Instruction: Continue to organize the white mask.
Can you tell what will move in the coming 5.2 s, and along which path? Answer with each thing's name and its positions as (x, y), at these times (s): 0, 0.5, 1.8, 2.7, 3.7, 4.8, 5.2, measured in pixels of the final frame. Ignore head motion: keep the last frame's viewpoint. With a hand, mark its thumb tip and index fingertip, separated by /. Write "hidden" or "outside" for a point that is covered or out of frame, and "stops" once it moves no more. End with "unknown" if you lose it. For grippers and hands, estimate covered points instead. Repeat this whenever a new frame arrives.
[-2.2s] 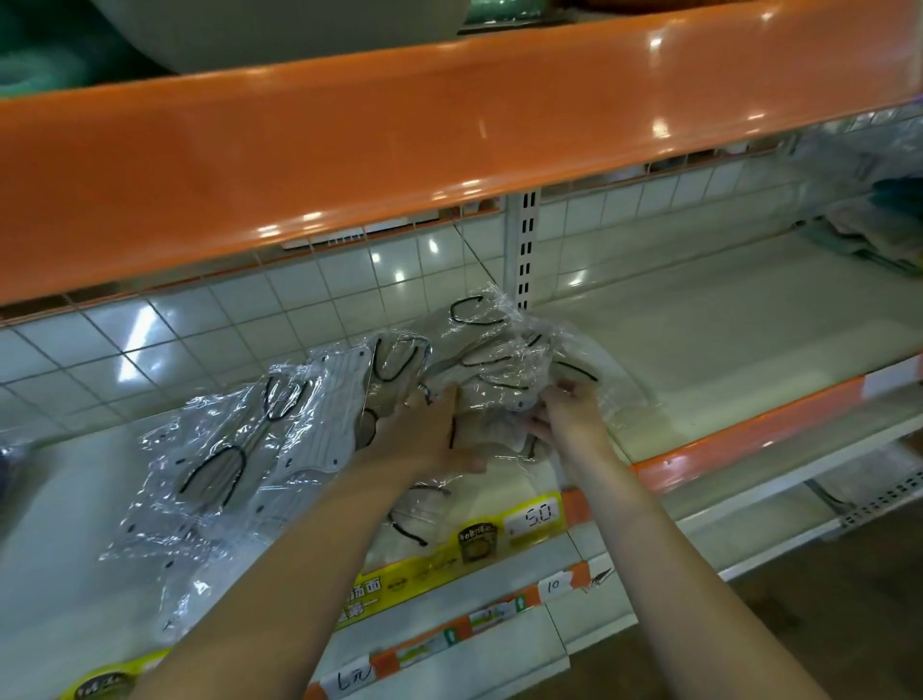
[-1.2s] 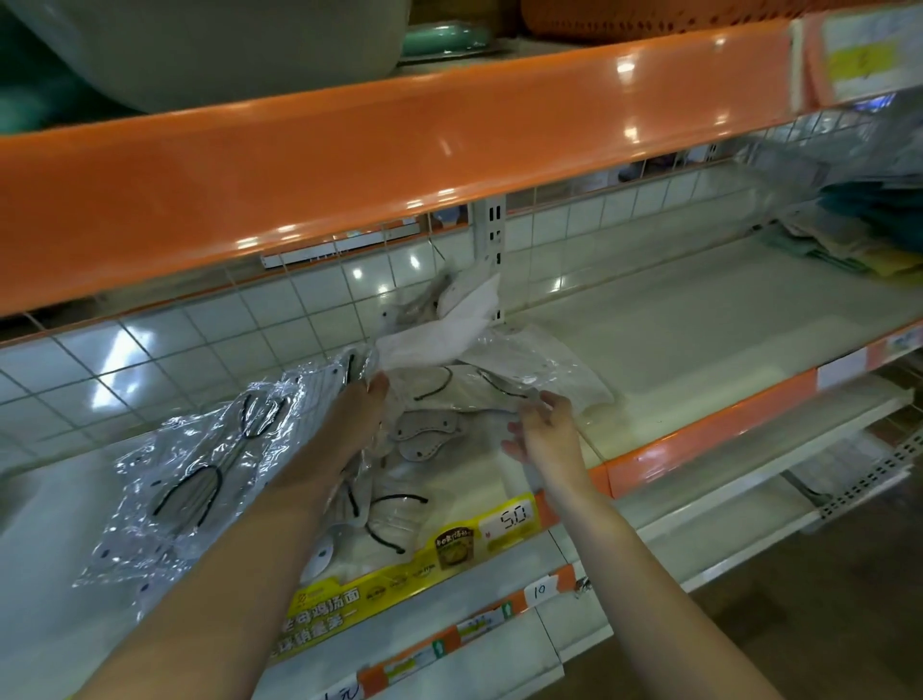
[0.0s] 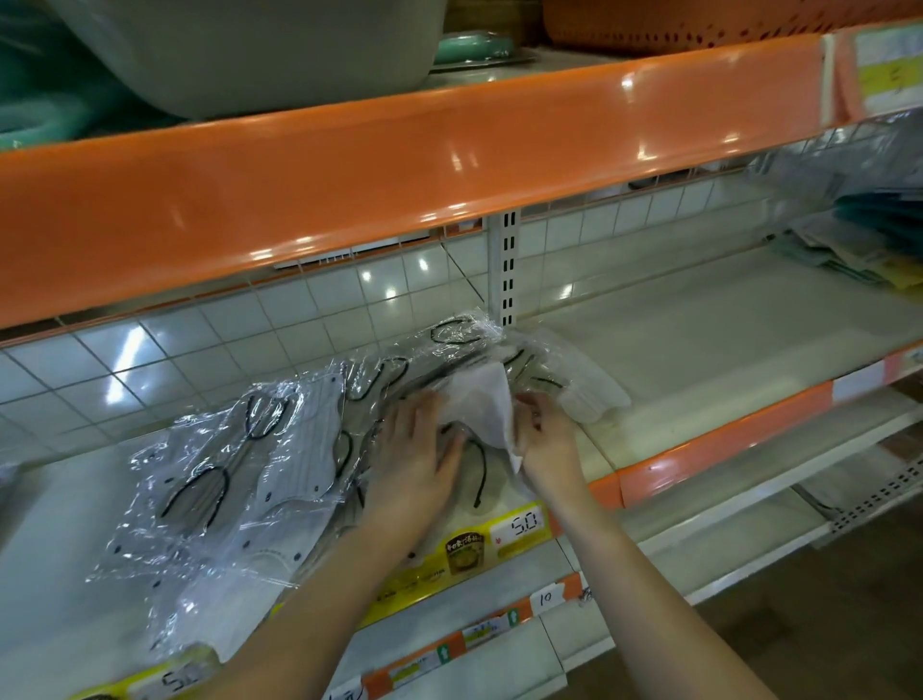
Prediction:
white mask in clear wrapper: (479, 400) (504, 383) hidden (510, 434) stops
wrapped grey mask with black loops: (231, 458) (231, 458) (217, 462) outside (77, 524) (71, 476) (82, 474)
left hand: (462, 427)/(447, 397) (506, 411)/(508, 376) (245, 482)/(217, 478) outside (77, 562)/(106, 559) (85, 522)/(87, 493) (163, 563)/(192, 550)
right hand: (518, 403)/(511, 406) (496, 408)/(516, 357) (473, 412)/(488, 394) (130, 550)/(132, 499) (137, 520)/(154, 503) (100, 518)/(103, 500) (201, 530)/(203, 475)

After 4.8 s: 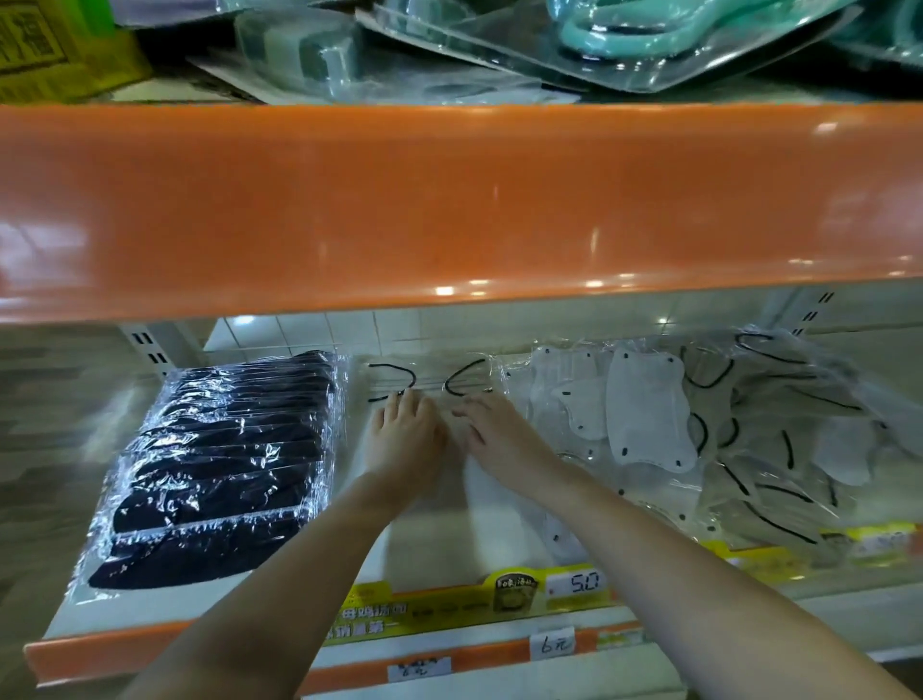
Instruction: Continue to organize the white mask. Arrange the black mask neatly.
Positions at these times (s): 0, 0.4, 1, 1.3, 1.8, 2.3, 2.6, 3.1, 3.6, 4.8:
wrapped grey mask with black loops: (704, 397) (704, 397) (704, 397) (704, 397) (704, 397) (754, 360) (791, 363) (553, 412) (457, 417) (430, 387)
left hand: (435, 424)/(425, 398) (546, 479)/(546, 475) (600, 499)/(564, 483) (624, 487)/(588, 467) (684, 456)/(675, 423) (679, 457)/(677, 434) (667, 437)/(673, 426) (508, 396)/(508, 407) (423, 428)/(424, 412) (410, 425)/(421, 416)
right hand: (466, 424)/(453, 409) (551, 458)/(543, 410) (659, 435)/(641, 407) (711, 452)/(710, 439) (727, 432)/(730, 427) (774, 392)/(772, 418) (844, 349)/(831, 332) (629, 416)/(612, 412) (535, 442)/(514, 426) (489, 409)/(479, 400)

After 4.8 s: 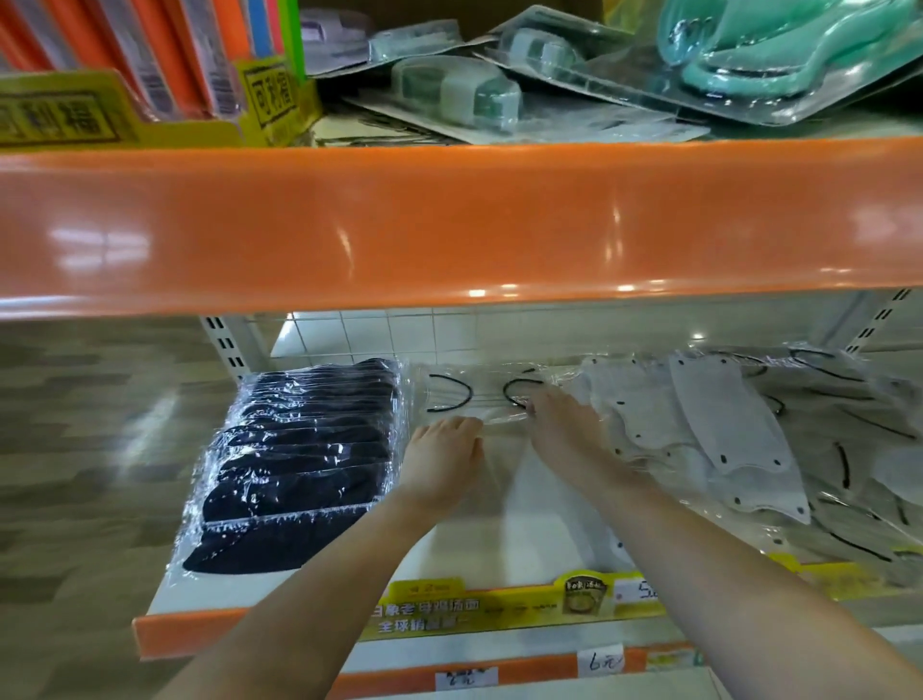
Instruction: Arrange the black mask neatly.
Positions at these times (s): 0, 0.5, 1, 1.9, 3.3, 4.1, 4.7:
wrapped grey mask with black loops: hidden hidden hidden (839, 424) outside (722, 440) (601, 432)
left hand: (471, 430)/(480, 422) (469, 437)/(460, 420) (557, 429)/(551, 417) (806, 483)/(732, 450) (797, 388)/(788, 422) (659, 397)/(664, 392) (562, 465)/(584, 454)
right hand: (544, 416)/(532, 409) (545, 428)/(528, 397) (606, 428)/(581, 416) (804, 498)/(804, 434) outside (759, 427)/(737, 408) (675, 440)/(658, 404)

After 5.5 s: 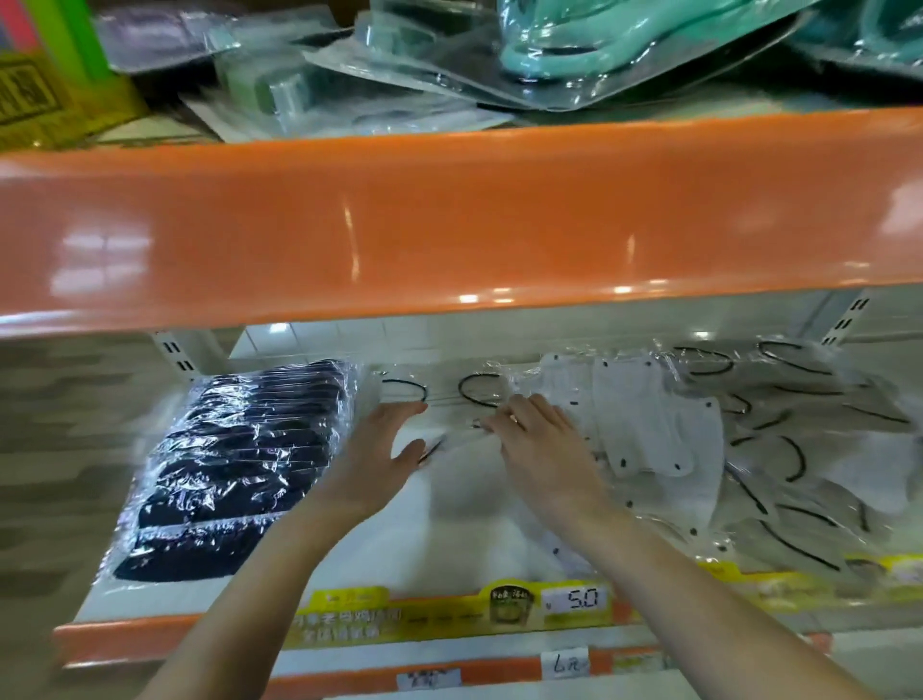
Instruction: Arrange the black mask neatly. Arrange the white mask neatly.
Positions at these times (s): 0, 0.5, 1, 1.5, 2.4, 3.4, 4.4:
wrapped grey mask with black loops: (451, 430) (437, 417) (435, 407) (433, 406) (440, 404) stops
wrapped grey mask with black loops: hidden hidden hidden hidden hidden (793, 453) (815, 483)
left hand: (420, 434)/(425, 403) (446, 464)/(450, 462) (424, 434)/(438, 421) (446, 425)/(441, 411) (723, 499)/(675, 474) (732, 439)/(704, 414) (751, 440)/(727, 419)
right hand: (518, 456)/(494, 435) (472, 436)/(454, 421) (467, 431)/(462, 406) (469, 445)/(464, 409) (745, 461)/(749, 446) (805, 441)/(790, 438) (898, 473)/(908, 448)

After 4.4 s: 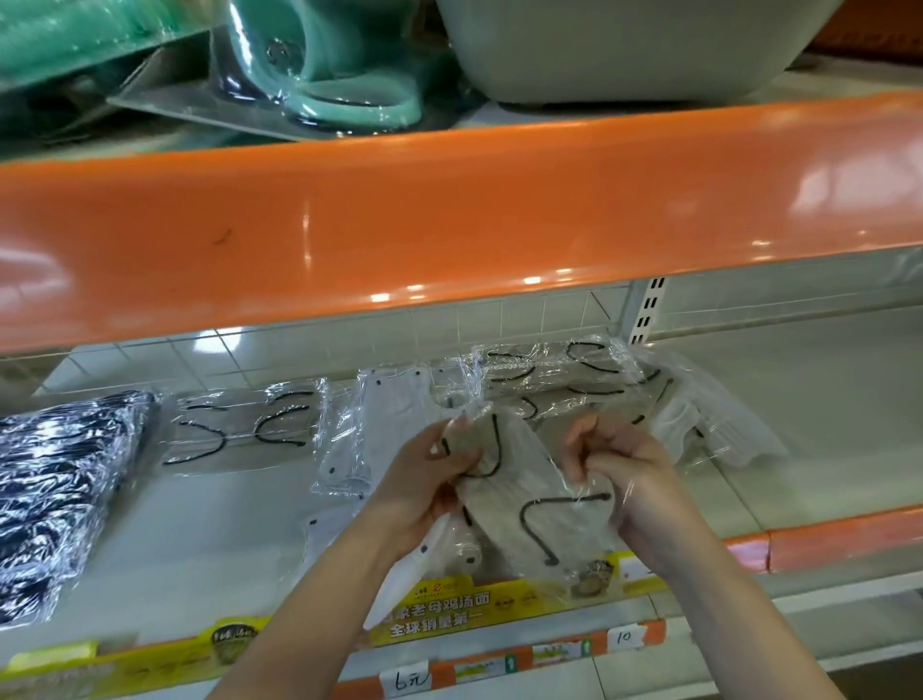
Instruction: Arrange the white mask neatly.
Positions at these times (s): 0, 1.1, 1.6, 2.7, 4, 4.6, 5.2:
wrapped grey mask with black loops: (522, 491) (277, 444) (255, 447) (243, 452) (233, 452) (238, 446) (238, 446)
left hand: (484, 450)/(483, 429) (235, 454)/(242, 441) (171, 466)/(199, 463) (200, 472)/(223, 455) (202, 467)/(230, 430) (302, 464)/(319, 446) (472, 479)/(443, 445)
right hand: (576, 477)/(564, 455) (342, 434)/(330, 427) (300, 459)/(285, 440) (254, 461)/(269, 430) (246, 429)/(261, 401) (327, 444)/(324, 428) (491, 489)/(517, 452)

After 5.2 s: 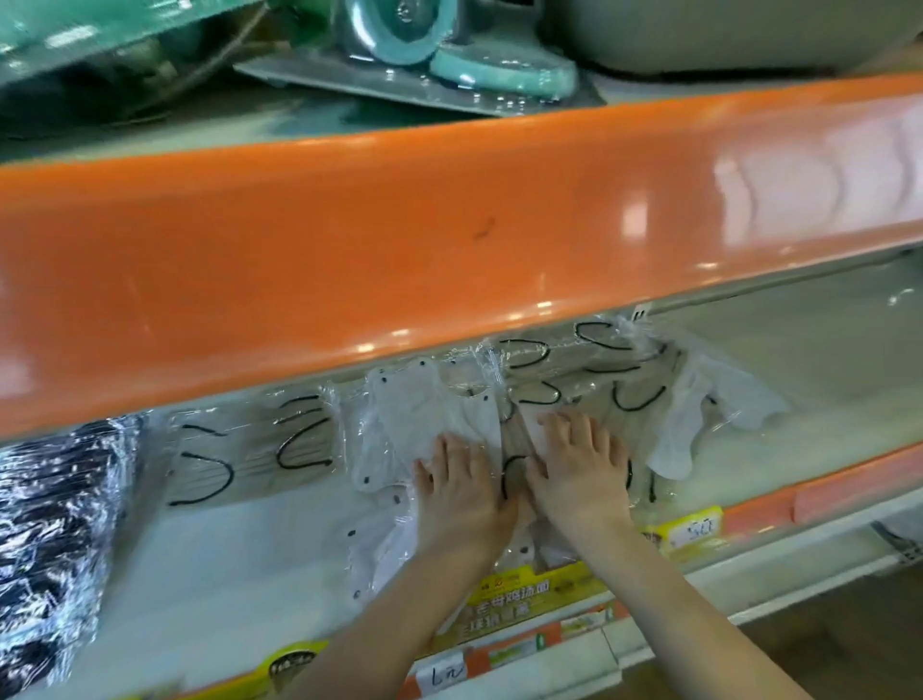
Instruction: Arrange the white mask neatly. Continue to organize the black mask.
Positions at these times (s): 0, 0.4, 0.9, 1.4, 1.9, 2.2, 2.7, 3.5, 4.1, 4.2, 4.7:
wrapped grey mask with black loops: (519, 455) (519, 455) (549, 442) (554, 468) (526, 438) (501, 446) (310, 463) (234, 479) (238, 463) (235, 462) (229, 461)
left hand: (513, 469)/(472, 437) (520, 473)/(481, 426) (524, 427)/(511, 441) (513, 446)/(531, 442) (489, 425)/(494, 416) (454, 457)/(461, 465) (258, 502)/(268, 479) (245, 523)/(258, 500) (240, 531)/(258, 502) (247, 508)/(258, 497) (303, 487)/(318, 470)
right hand: (528, 476)/(548, 437) (557, 504)/(582, 459) (570, 428)/(560, 418) (567, 436)/(555, 421) (558, 436)/(563, 455) (536, 422)/(523, 431) (365, 512)/(330, 464) (291, 485)/(282, 478) (281, 494)/(292, 456) (280, 492)/(291, 452) (324, 482)/(313, 451)

